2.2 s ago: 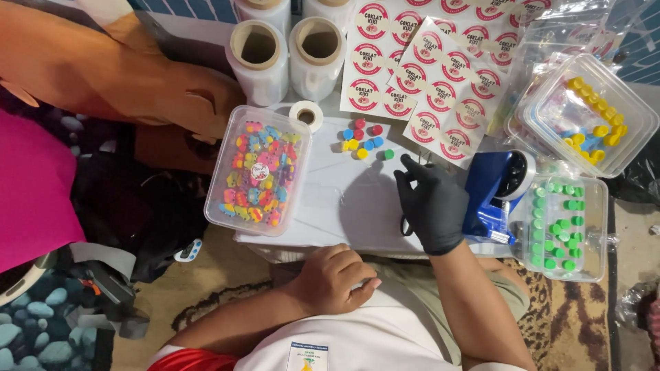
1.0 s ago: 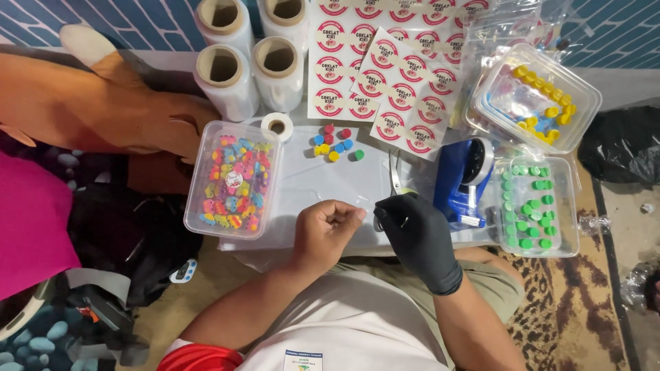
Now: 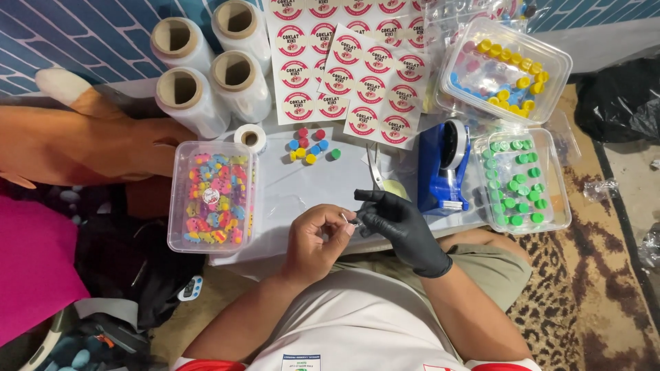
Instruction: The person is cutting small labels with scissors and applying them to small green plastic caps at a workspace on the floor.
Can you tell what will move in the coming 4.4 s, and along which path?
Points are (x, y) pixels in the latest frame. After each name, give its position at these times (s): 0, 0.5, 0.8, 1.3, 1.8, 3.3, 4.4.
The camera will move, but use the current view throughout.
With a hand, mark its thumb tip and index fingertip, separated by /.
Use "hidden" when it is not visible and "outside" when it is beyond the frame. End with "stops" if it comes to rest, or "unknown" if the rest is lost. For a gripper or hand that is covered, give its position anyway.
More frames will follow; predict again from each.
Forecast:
right hand: (366, 213)/(362, 194) (372, 210)/(370, 189) (354, 239)/(366, 212) (382, 206)/(379, 204) (357, 227)/(370, 204) (368, 224)/(369, 205) (366, 213)/(367, 218)

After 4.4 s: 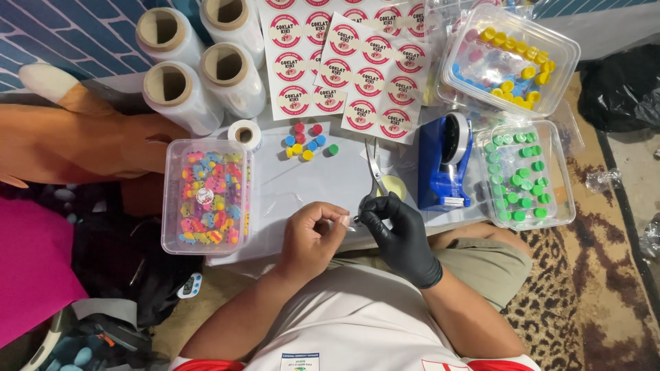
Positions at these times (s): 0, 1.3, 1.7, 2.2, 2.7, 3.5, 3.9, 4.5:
small green plastic cap: hidden hidden hidden hidden hidden (526, 149) (380, 206) (349, 212)
small piece of clear plastic film: (351, 222) (366, 205) (366, 204) (361, 203) (356, 201) (360, 207) (352, 203) (338, 211)
left hand: (344, 219)/(345, 225) (364, 202)/(367, 203) (362, 203)/(366, 204) (357, 201)/(361, 205) (353, 195)/(358, 203) (354, 208)/(360, 207) (345, 205)/(351, 208) (331, 209)/(338, 212)
right hand: (363, 212)/(364, 217) (529, 157)/(532, 146) (526, 155)/(532, 148) (525, 152)/(541, 143) (514, 157)/(525, 144) (517, 155)/(527, 152) (385, 213)/(387, 196) (352, 217)/(351, 210)

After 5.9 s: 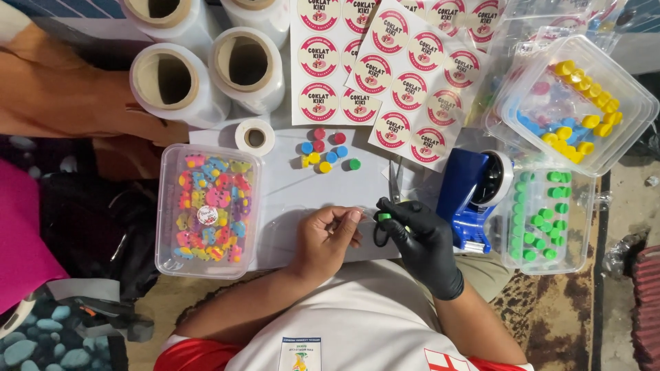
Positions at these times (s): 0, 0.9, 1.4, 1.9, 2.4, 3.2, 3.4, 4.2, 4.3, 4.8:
small green plastic cap: (384, 216) (368, 220) (366, 220) (368, 218) stops
left hand: (357, 212)/(361, 213) (362, 225)/(364, 216) (361, 226)/(364, 221) (364, 223)/(366, 216) (363, 223)/(362, 219) (365, 223)/(362, 224) (362, 222)/(362, 223) (369, 229)/(364, 212) stops
right hand: (382, 219)/(379, 202) (370, 221)/(372, 193) (364, 229)/(370, 214) (370, 226)/(378, 204) (372, 221)/(384, 201) (371, 215)/(376, 209) (371, 221)/(374, 209) (374, 221)/(383, 205) (373, 223)/(384, 205) (374, 221)/(386, 197)

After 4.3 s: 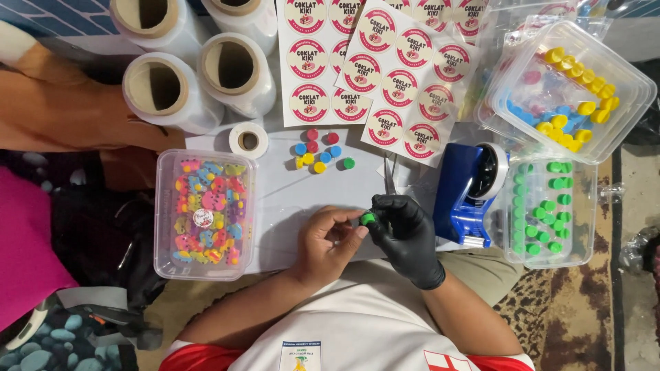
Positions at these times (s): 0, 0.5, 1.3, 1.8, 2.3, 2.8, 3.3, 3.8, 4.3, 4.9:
small green plastic cap: (367, 218) (366, 217) (358, 215) (360, 214) (355, 213) (350, 216) (358, 219) (359, 223) (361, 225) (364, 225)
left hand: (367, 227)/(361, 212) (364, 224)/(362, 215) (357, 220)/(358, 218) (358, 219)/(357, 217) (359, 223)/(350, 216) (350, 217)/(350, 217) (357, 223)/(355, 223) (357, 223)/(356, 220) (359, 226)/(358, 220) (361, 228)/(360, 221)
right hand: (367, 223)/(377, 205) (368, 222)/(379, 197) (370, 215)/(368, 215) (373, 215)/(374, 215) (365, 225)/(356, 218) (374, 222)/(374, 214) (367, 230)/(365, 227) (381, 226)/(386, 220) (360, 233)/(366, 222) (365, 228)/(375, 221)

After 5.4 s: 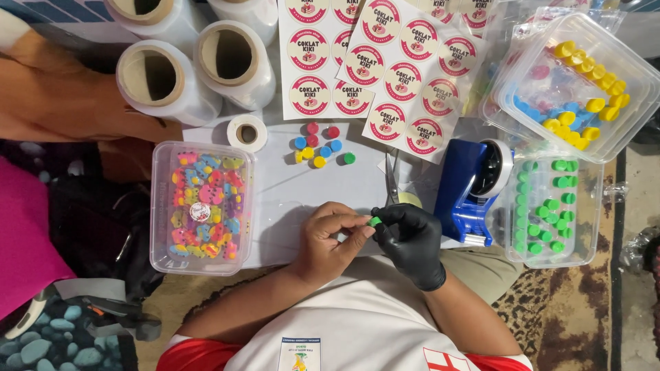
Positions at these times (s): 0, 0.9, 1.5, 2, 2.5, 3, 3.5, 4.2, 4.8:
small green plastic cap: (374, 222) (379, 209) (373, 217) (366, 226) (362, 226) (369, 232) (365, 242) (369, 228) (365, 233)
left hand: (372, 229)/(368, 220) (372, 232)/(379, 209) (372, 236)/(366, 198) (368, 231)/(377, 212) (361, 231)/(373, 214) (365, 239)/(373, 219) (365, 247)/(369, 239) (366, 248)/(371, 217) (367, 237)/(374, 219)
right hand: (372, 225)/(378, 220) (375, 219)/(379, 214) (379, 213)/(372, 220) (374, 222)/(371, 232) (369, 225)/(365, 236) (374, 229)/(372, 240) (368, 241)/(371, 252) (375, 227)/(377, 239) (372, 226)/(369, 240)

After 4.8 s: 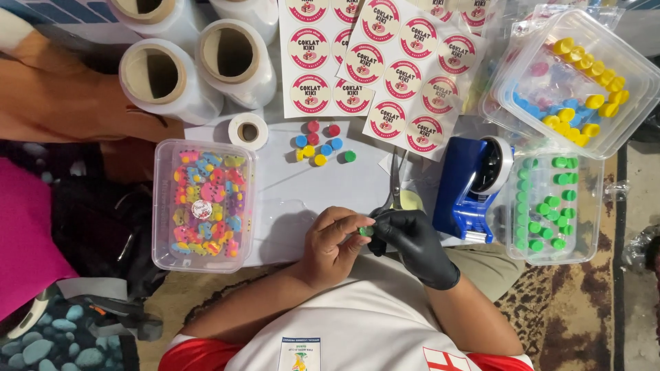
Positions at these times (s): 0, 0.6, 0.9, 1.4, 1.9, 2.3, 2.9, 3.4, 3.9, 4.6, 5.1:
small green plastic cap: (365, 231) (370, 221) (375, 221) (386, 219) stops
strip of clear tape: hidden hidden hidden hidden hidden (504, 217) (502, 225) (499, 229) (495, 234) (490, 234) (412, 240)
left hand: (367, 235)/(374, 217) (373, 230)/(370, 207) (375, 227)/(379, 210) (388, 223)/(391, 211) (395, 227)/(396, 212) (395, 227)/(396, 213) (397, 227)/(400, 214) (395, 225)/(398, 213) (396, 227)/(398, 212) (397, 228)/(400, 214) (393, 227)/(395, 212)
right hand: (372, 224)/(369, 238) (375, 219)/(373, 226) (374, 221)/(375, 231) (511, 254)/(509, 250) (480, 232)/(520, 218) (491, 229)/(512, 213) (520, 228)/(514, 228) (512, 232)/(518, 236) (500, 240)/(539, 231) (492, 235)/(505, 239) (424, 240)/(451, 252)

